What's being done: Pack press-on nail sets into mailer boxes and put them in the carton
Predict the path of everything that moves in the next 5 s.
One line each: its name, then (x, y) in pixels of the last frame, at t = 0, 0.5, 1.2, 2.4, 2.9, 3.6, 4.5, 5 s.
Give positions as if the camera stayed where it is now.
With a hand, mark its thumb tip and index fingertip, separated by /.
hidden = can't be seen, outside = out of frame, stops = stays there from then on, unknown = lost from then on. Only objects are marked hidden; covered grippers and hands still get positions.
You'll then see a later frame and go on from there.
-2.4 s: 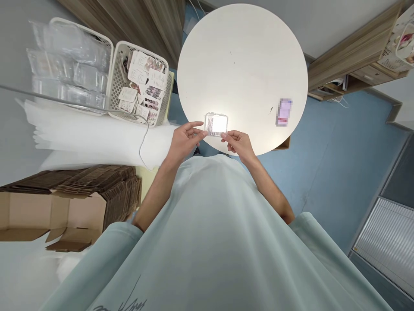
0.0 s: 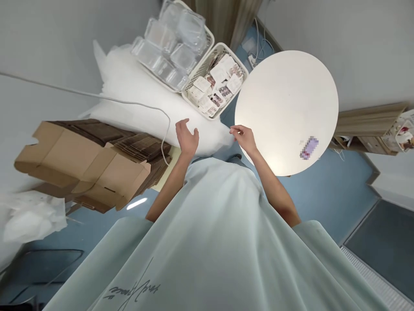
clear plastic press-on nail case: hidden (241, 136) hidden hidden hidden (248, 143) (256, 151) (253, 150)
white foam wrapping sheet: hidden hidden (211, 123) (279, 134) (268, 132) (267, 133) (268, 134) (265, 131)
left hand: (196, 129)/(191, 118) (186, 125)/(184, 118) (217, 141)/(215, 139) (273, 134)/(268, 133) (246, 136)/(246, 132) (245, 147)/(250, 138) (255, 155)/(259, 147) (254, 149)/(254, 144)
right hand: (231, 130)/(229, 130) (210, 129)/(208, 128) (209, 120)/(217, 124) (288, 143)/(284, 147) (277, 143)/(277, 148) (272, 156)/(274, 155) (271, 160)/(269, 162) (257, 156)/(255, 158)

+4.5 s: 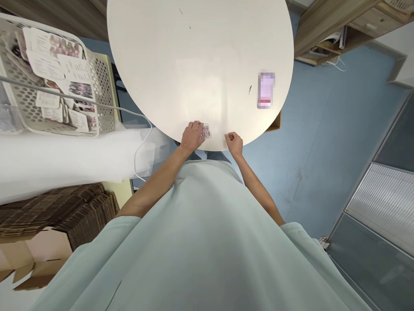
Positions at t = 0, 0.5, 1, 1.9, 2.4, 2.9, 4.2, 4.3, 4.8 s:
clear plastic press-on nail case: (204, 131) (198, 134) (197, 137) (201, 135) (203, 134) hidden hidden hidden hidden
white foam wrapping sheet: (203, 104) (195, 104) (196, 103) (195, 101) (195, 101) (197, 103) (193, 101) stops
left hand: (204, 139)/(205, 125) (197, 133)/(196, 125) (195, 133)/(195, 133) (193, 133)/(193, 135) (201, 141)/(205, 130) (198, 143)/(204, 130) (193, 123)/(190, 121) (189, 122)/(186, 114) (193, 120)/(195, 111)
right hand: (226, 134)/(226, 137) (204, 139)/(203, 142) (197, 140)/(197, 143) (206, 132)/(208, 133) (205, 132)/(209, 133) unknown

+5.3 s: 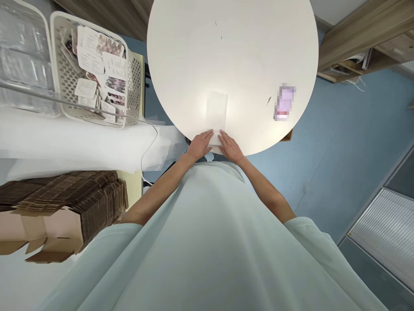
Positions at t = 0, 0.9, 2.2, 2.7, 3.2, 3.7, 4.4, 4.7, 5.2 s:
white foam wrapping sheet: (216, 118) (216, 113) (214, 124) (214, 119) (213, 119) (197, 119) (184, 116) stops
left hand: (210, 147)/(215, 132) (215, 123)/(208, 110) (212, 138)/(211, 127) (209, 123)/(207, 125) (204, 127)/(200, 124) (189, 128)/(188, 125) (180, 138)/(182, 129) (179, 149)/(178, 139) (126, 178)/(117, 166)
right hand: (219, 145)/(216, 135) (222, 120)/(223, 112) (217, 136)/(218, 130) (220, 120)/(222, 119) (218, 122)/(216, 117) (202, 125)/(203, 124) (201, 129)/(201, 127) (196, 137)/(197, 134) (155, 157)/(160, 150)

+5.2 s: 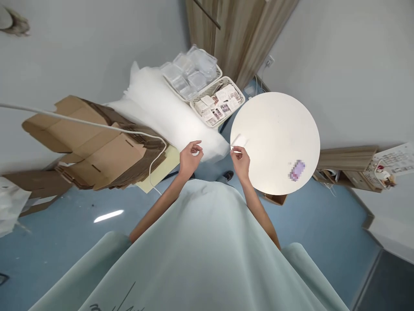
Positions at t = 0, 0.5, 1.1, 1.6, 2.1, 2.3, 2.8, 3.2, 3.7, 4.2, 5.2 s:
brown cardboard mailer box: (87, 143) (87, 143) (87, 143) (91, 144) (83, 146) (56, 142) (161, 99) (277, 137) (272, 154) (268, 156) (264, 157)
left hand: (200, 152)/(202, 143) (136, 158)/(119, 140) (150, 157)/(139, 142) (140, 159)/(145, 154) (129, 163)/(141, 150) (105, 160)/(109, 138) (193, 145)/(211, 129) (263, 162)/(274, 159) (257, 172)/(264, 171) (245, 167)/(251, 161) (244, 162)/(248, 160)
right hand: (232, 151)/(232, 149) (174, 152)/(179, 148) (148, 146)/(152, 146) (147, 159)/(145, 159) (158, 163)/(154, 162) (154, 164)/(148, 162) (221, 128)/(234, 111) (291, 159)/(290, 157) (277, 173)/(276, 175) (276, 167)/(278, 164) (254, 174)/(268, 159)

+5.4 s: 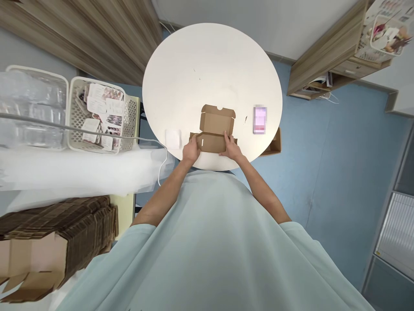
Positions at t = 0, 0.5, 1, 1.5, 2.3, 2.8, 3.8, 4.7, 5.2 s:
white foam wrapping sheet: (173, 138) (173, 138) (173, 138) (173, 138) (173, 138) (173, 138) (173, 138) (190, 140) (213, 147)
right hand: (218, 156)/(223, 130) (216, 155)/(222, 130) (217, 156)/(222, 130) (218, 157)/(221, 130) (233, 150)/(233, 152) (225, 148)/(225, 150) (226, 145)/(228, 149) (220, 148)/(223, 150) (215, 148)/(221, 147)

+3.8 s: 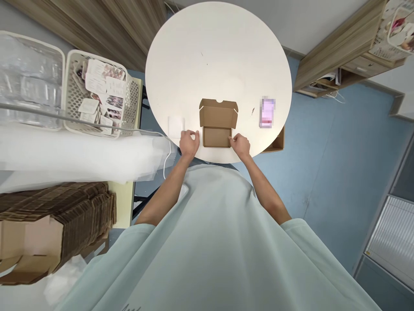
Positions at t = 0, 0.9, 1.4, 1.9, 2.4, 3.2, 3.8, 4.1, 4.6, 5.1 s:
white foam wrapping sheet: (176, 127) (194, 129) (217, 138) (217, 136) (218, 137) (223, 127) hidden hidden hidden hidden
brown cardboard mailer box: (218, 124) (219, 124) (220, 122) (220, 122) (220, 122) (225, 119) (225, 132) (225, 133) (224, 136) (223, 136)
left hand: (196, 132)/(195, 135) (191, 131)/(187, 130) (215, 139)/(209, 138) (211, 138)/(211, 136) (212, 136)/(210, 130) (219, 110)/(208, 96) (212, 142)/(209, 127) (211, 142)/(211, 131) (210, 148)/(213, 141) (209, 148)/(213, 142)
right hand: (230, 137)/(232, 142) (225, 139)/(227, 142) (220, 139)/(226, 138) (221, 138)/(221, 139) (223, 136)/(224, 140) (238, 113)/(249, 104) (235, 144)/(242, 131) (239, 147)/(239, 138) (238, 151)/(234, 144) (235, 149)/(232, 146)

